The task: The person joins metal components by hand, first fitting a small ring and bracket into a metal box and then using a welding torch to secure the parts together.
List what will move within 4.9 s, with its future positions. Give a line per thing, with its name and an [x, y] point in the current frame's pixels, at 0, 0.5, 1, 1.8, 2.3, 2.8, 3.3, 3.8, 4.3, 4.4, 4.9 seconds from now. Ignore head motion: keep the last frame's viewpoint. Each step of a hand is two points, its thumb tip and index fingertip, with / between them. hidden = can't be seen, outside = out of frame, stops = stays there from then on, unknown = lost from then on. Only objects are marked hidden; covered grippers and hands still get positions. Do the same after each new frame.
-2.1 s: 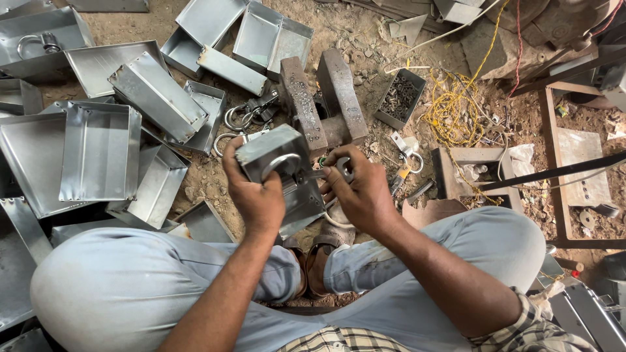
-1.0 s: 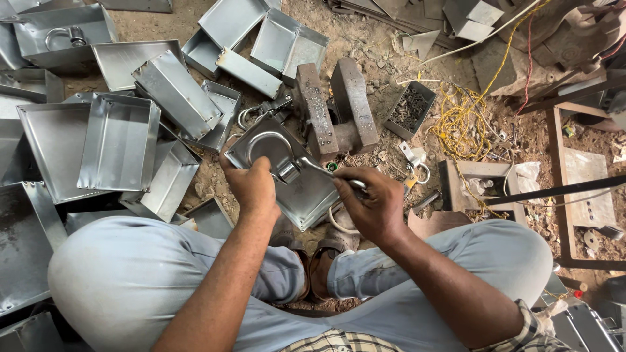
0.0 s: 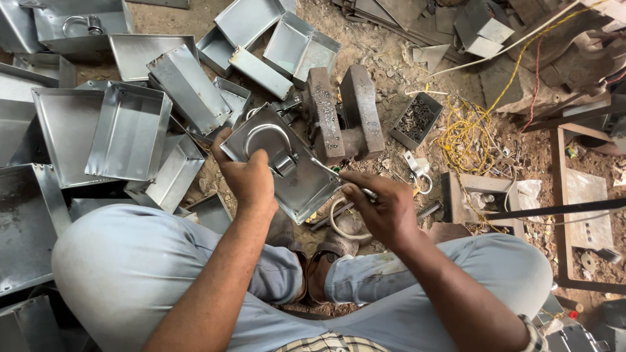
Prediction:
metal box with ring shackle and bracket: [281, 164] [285, 166] [288, 167] [311, 180] [321, 183] [310, 187] [308, 186] [311, 188] [308, 185] stops
steel wrench: [342, 179] [340, 186] [337, 180] [356, 176] [359, 172] [352, 180] [352, 181] [350, 181] [350, 184] [350, 185] [345, 179]
left hand: [261, 156]/[230, 129] [267, 155]/[236, 125] [274, 160]/[244, 124] [301, 171]/[279, 132] [318, 175]/[293, 135] [295, 175]/[273, 140] [295, 175]/[270, 139] [310, 161]/[273, 142] [285, 159]/[269, 140] [286, 163]/[270, 140] [287, 170]/[266, 140]
right hand: [347, 188]/[345, 174] [344, 197]/[339, 181] [344, 191]/[345, 180] [363, 167]/[373, 150] [362, 163]/[367, 149] [356, 174]/[364, 161] [357, 177]/[364, 165] [353, 178]/[360, 164] [349, 183]/[357, 172] [349, 184]/[357, 173] [346, 176]/[355, 168]

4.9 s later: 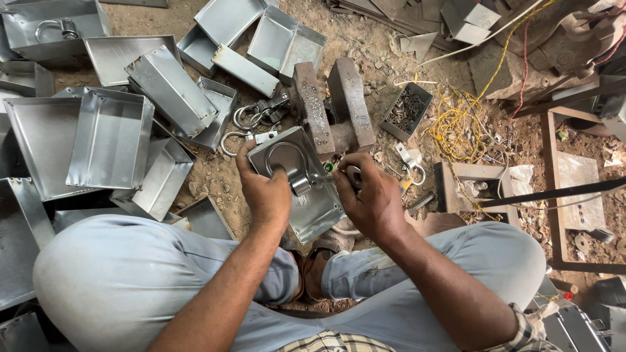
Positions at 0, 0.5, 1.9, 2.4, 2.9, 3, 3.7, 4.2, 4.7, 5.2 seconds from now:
metal box with ring shackle and bracket: [296, 184] [286, 182] [285, 182] [286, 173] [287, 178] [291, 180] [317, 181] [316, 167] [331, 162] [323, 163]
steel wrench: [335, 177] [323, 183] [322, 181] [339, 177] hidden hidden hidden [357, 236] stops
left hand: [278, 170]/[256, 141] [270, 176]/[238, 149] [269, 179]/[244, 146] [266, 165]/[237, 143] [272, 166]/[248, 132] [277, 167]/[254, 132] [312, 172]/[307, 154] [340, 232]/[335, 179] [336, 216]/[329, 209] [347, 221]/[327, 211]
right hand: [337, 173]/[345, 166] [327, 184]/[333, 181] [323, 181]/[330, 176] [346, 182]/[355, 177] [365, 158]/[364, 140] [324, 205]/[328, 163] [339, 172]/[329, 178] [362, 158]/[333, 172] [350, 165]/[337, 171] [339, 170]/[333, 175]

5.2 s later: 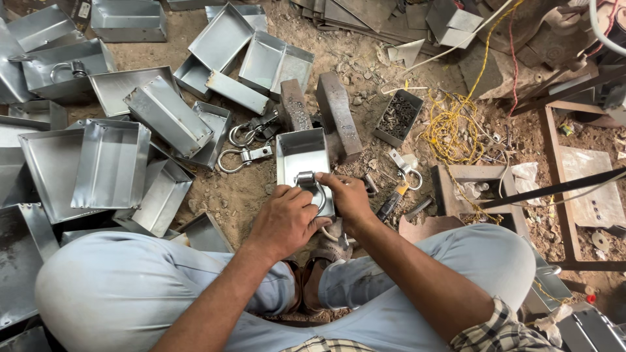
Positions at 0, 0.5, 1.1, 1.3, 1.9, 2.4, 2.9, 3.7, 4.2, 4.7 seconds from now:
metal box with ring shackle and bracket: [304, 171] [302, 172] [301, 172] [301, 169] [287, 189] [282, 205] [297, 204] [323, 229] [307, 208] [283, 136]
left hand: [330, 225]/[311, 217] [330, 227]/[307, 212] [313, 202]/[302, 197] [310, 194]/[297, 183] [288, 165]/[269, 152] [257, 171]/[253, 158] [264, 172]/[256, 151] [276, 285]/[278, 226] [256, 211]/[258, 197] [208, 124]/[250, 124]
right hand: [321, 177]/[317, 183] [320, 175]/[314, 185] [322, 174]/[318, 184] [324, 172]/[313, 182] [303, 194]/[311, 182] [296, 212]/[303, 187] [313, 197]/[307, 186] [345, 195]/[328, 210] [315, 187]/[316, 193] [302, 232]/[297, 224]

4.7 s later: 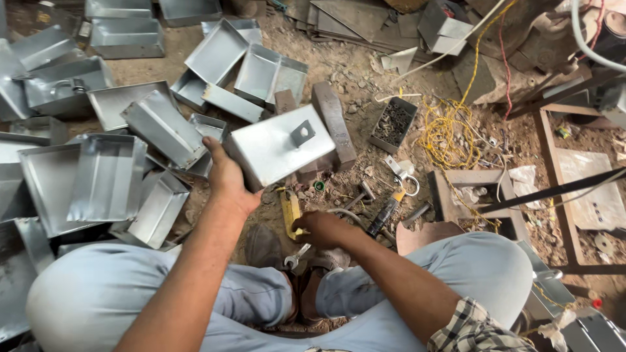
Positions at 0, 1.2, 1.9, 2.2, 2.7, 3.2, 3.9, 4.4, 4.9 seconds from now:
metal box with ring shackle and bracket: [281, 147] [285, 153] [284, 157] stops
metal hammer with tubular head: [358, 198] [363, 188] [366, 189] [375, 176] [342, 130] [294, 144] [288, 141] [307, 129] [316, 128]
left hand: [205, 137]/[247, 135] [229, 153]/[252, 158] [228, 153]/[250, 159] [230, 154]/[251, 162] [230, 159]/[253, 160] [232, 164]/[254, 164] stops
right hand: [302, 241]/[297, 232] [349, 192]/[363, 195] [352, 196]/[369, 201] [366, 182]/[372, 191] [352, 152]/[343, 157] [313, 161]/[310, 157] [309, 161]/[308, 159] [326, 162]/[321, 153] [331, 165]/[322, 156]

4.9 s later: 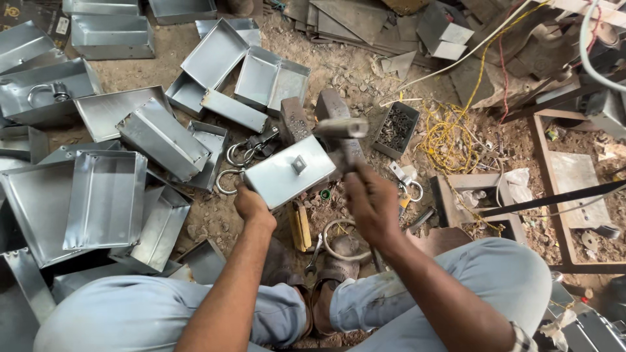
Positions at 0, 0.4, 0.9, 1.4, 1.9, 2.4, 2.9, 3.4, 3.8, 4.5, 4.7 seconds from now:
metal box with ring shackle and bracket: [290, 172] [288, 172] [292, 173] [301, 171] [299, 157] [307, 175] [308, 176] [308, 179] [307, 178] [298, 176] [293, 170]
metal hammer with tubular head: [347, 151] [345, 153] [348, 156] [365, 153] [421, 144] [353, 186] [351, 180] [342, 191] [355, 171] [361, 223] [352, 222]
left hand: [236, 181]/[255, 179] [235, 182]/[254, 181] [238, 181]/[258, 182] [249, 164]/[272, 174] [330, 197]/[308, 189] [333, 224]/[309, 211] [335, 223]/[312, 211] [335, 228]/[310, 218] [339, 225]/[312, 214] [259, 154]/[271, 169] [247, 152]/[262, 169]
right hand: [349, 182]/[339, 173] [350, 187]/[342, 180] [348, 179]/[347, 158] [358, 173]/[356, 156] [382, 155]/[381, 139] [331, 186]/[327, 168] [335, 187]/[330, 166] [324, 190]/[318, 173] [338, 183]/[330, 163] [347, 223]/[349, 221] [337, 237]/[342, 228]

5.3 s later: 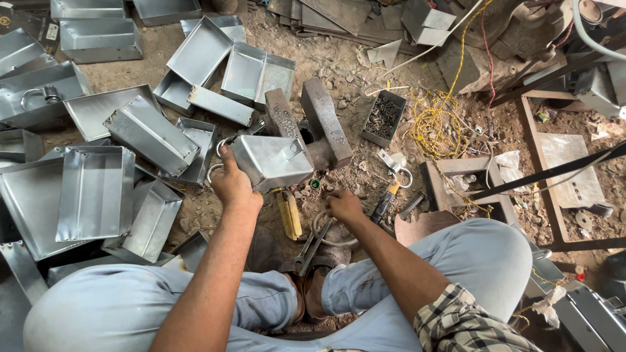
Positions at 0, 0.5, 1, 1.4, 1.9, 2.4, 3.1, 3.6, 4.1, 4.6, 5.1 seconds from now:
yellow and black welding electrode holder: [384, 202] [392, 198] [392, 199] [402, 187] [379, 156] [283, 152] [250, 152] [242, 152] [241, 148] [244, 142] [248, 137]
left hand: [219, 145]/[240, 155] [219, 147]/[235, 157] [228, 147]/[250, 155] [237, 142]/[255, 144] [234, 145]/[258, 151] [233, 148]/[259, 163] [235, 150]/[261, 166] [236, 149]/[263, 163] [237, 148]/[264, 167] [238, 149]/[264, 169] [236, 147]/[261, 156]
right hand: [330, 200]/[326, 199] [390, 182]/[401, 181] [378, 204]/[376, 208] [403, 180]/[399, 182] [392, 165]/[397, 160] [321, 206]/[350, 168] [317, 210]/[333, 176] [316, 209]/[331, 176] [315, 210]/[330, 178] [317, 213]/[329, 175] [317, 210]/[327, 188]

